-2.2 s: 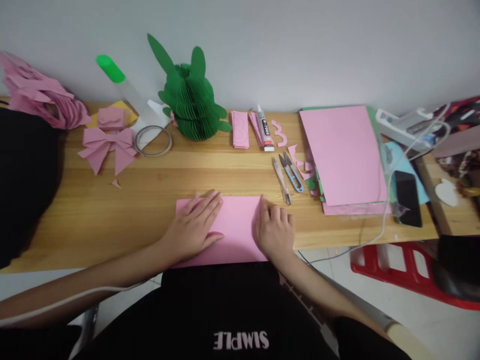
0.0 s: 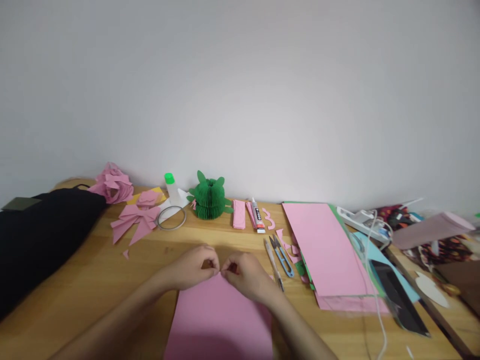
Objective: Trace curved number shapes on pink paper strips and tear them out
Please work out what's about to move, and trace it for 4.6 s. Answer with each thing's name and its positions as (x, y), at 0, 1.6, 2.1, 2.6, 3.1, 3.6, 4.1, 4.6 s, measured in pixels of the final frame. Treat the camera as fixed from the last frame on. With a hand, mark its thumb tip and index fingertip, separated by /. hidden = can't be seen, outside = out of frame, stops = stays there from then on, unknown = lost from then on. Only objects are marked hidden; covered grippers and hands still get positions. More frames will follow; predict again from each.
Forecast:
pink paper sheet: (221, 315) (218, 307) (243, 300) (211, 262) (215, 292) (216, 294) (202, 285) (204, 290)
left hand: (210, 269)/(213, 277) (214, 263)/(202, 279) (191, 251)/(182, 264) (194, 250)/(189, 262) (237, 276)/(228, 274) (241, 268)/(225, 275) (174, 253)/(181, 240) (198, 248)/(207, 236)
right hand: (227, 274)/(221, 277) (228, 270)/(229, 271) (252, 265)/(250, 271) (274, 241)/(274, 230) (243, 253)/(238, 264) (243, 256)/(237, 262) (249, 257)/(248, 256) (250, 250)/(260, 265)

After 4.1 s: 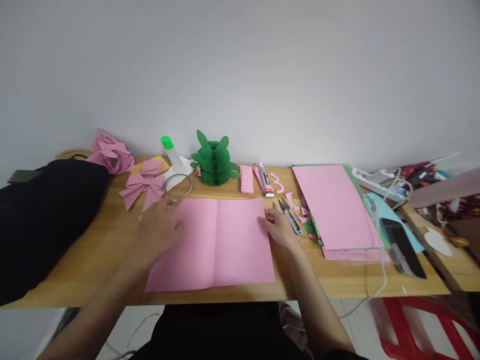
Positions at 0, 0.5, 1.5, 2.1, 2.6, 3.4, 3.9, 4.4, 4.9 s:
pink paper sheet: (215, 243) (217, 247) (218, 244) (217, 244) (218, 249) (219, 250) (228, 228) (212, 229) (200, 229)
left hand: (185, 217)/(190, 205) (207, 212)/(216, 202) (209, 212)/(216, 202) (208, 211)/(215, 201) (208, 210)/(213, 201) (209, 236)/(214, 228) (200, 241)/(195, 213) (205, 183)/(198, 190) (186, 212)/(182, 210)
right hand: (258, 218)/(257, 217) (259, 212)/(269, 225) (256, 225)/(261, 236) (255, 242)/(258, 244) (263, 251)/(267, 254) (268, 275)/(276, 254) (289, 249)/(277, 240) (345, 201)/(302, 188) (268, 304)/(259, 231)

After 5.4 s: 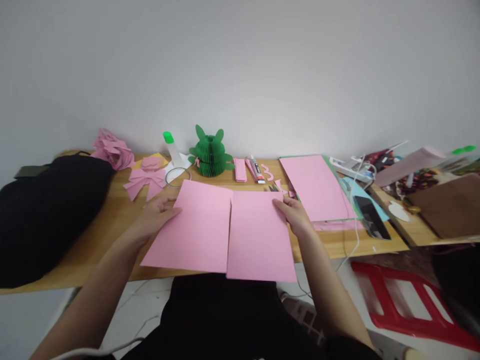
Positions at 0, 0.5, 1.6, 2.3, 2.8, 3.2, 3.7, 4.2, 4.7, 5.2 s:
pink paper sheet: (228, 232) (226, 231) (252, 234) (249, 206) (254, 215) (247, 202) (240, 159) (238, 168) (233, 165) (232, 163)
left hand: (183, 210)/(181, 202) (215, 204)/(223, 200) (217, 201)/(224, 196) (228, 185)/(239, 202) unknown

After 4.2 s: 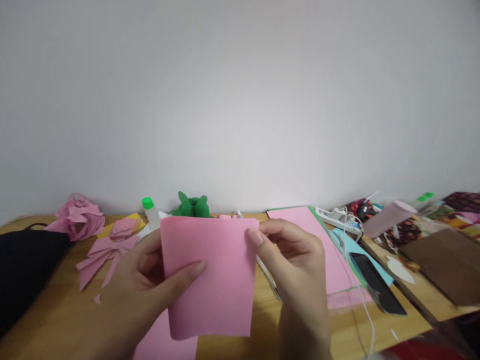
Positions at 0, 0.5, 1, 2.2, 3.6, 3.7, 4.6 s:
pink paper sheet: (211, 277) (203, 281) (201, 283) (209, 282) (205, 299) (205, 299) (217, 310)
right hand: (247, 233)/(247, 237) (245, 240)/(241, 247) (248, 244)/(245, 252) (255, 234)/(252, 240) (252, 236)/(253, 239) (250, 235)/(251, 241) (266, 302)/(266, 314)

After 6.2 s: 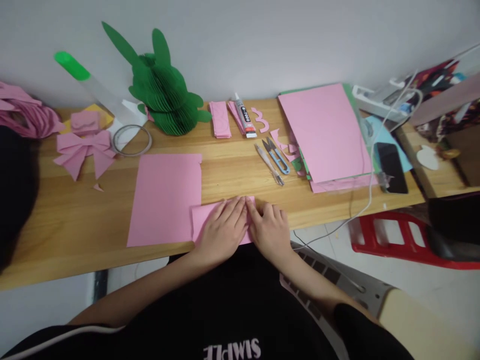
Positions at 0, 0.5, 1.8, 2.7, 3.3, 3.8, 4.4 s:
pink paper sheet: (223, 221) (224, 222) (221, 224) (222, 228) (223, 212) (233, 205) (201, 188)
left hand: (246, 221)/(248, 203) (243, 222)/(248, 205) (200, 225)/(202, 205) (192, 221)/(191, 205) (214, 191)/(220, 200) (192, 181)/(196, 189) (188, 178)/(185, 193)
right hand: (253, 217)/(246, 199) (255, 218)/(251, 198) (261, 215)/(254, 198) (235, 205)/(230, 207) (229, 193)/(226, 199) (238, 186)/(235, 192) (264, 166)/(262, 176)

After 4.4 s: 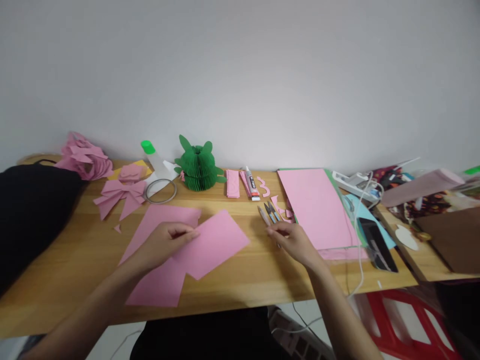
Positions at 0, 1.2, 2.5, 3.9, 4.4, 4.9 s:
pink paper sheet: (212, 244) (210, 260) (217, 251) (217, 251) (237, 254) (242, 229)
small pink paper piece: hidden hidden hidden hidden (205, 252) (212, 240)
right hand: (266, 230)/(263, 238) (236, 229)/(240, 247) (245, 222)/(252, 238) (239, 244)/(250, 255) (244, 250)/(253, 261) (248, 219)/(251, 227)

